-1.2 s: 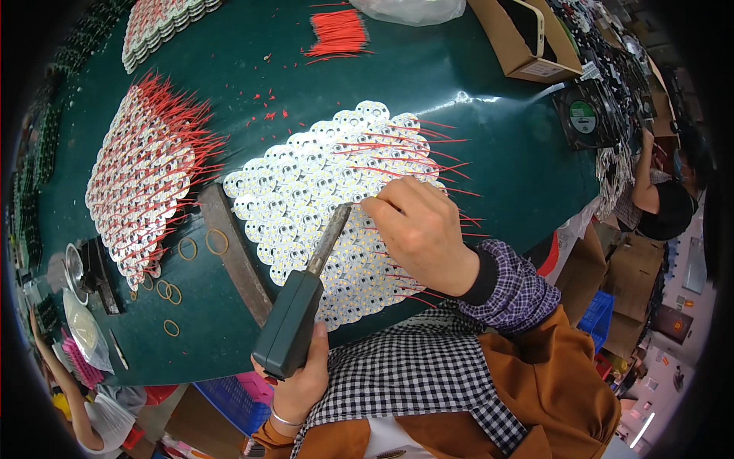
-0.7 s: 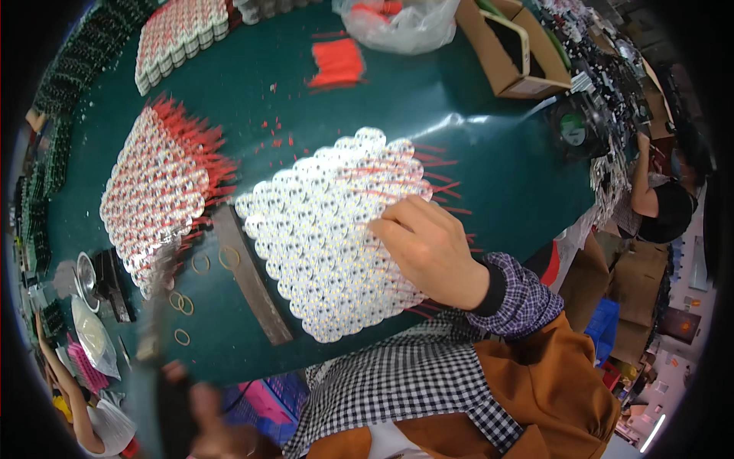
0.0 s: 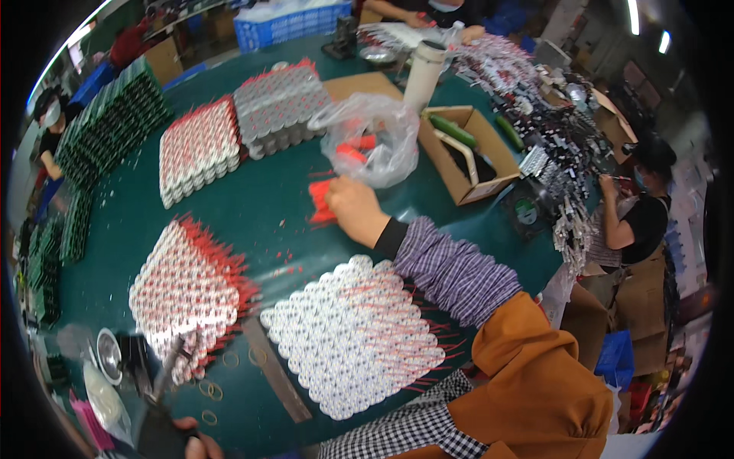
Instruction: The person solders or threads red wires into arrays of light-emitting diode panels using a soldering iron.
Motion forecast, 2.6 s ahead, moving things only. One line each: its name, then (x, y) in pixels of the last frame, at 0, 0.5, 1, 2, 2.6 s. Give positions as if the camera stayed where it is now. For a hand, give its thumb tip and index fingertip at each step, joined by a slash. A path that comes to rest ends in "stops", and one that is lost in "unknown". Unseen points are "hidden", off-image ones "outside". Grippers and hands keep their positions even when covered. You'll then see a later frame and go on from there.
dark green soldering gun: (158, 420) (212, 403) (229, 409) (307, 398) (319, 390)
small bunch of red wires: hidden (323, 211) (324, 221) (365, 324) (361, 324)
left hand: (192, 437)/(186, 422) (248, 421)/(230, 402) (258, 425)/(232, 401) (326, 416)/(310, 400) (338, 408)/(327, 402)
right hand: (335, 205)/(335, 205) (334, 206)/(328, 200) (346, 232)/(344, 230) (381, 330)/(373, 322) (377, 330)/(372, 321)

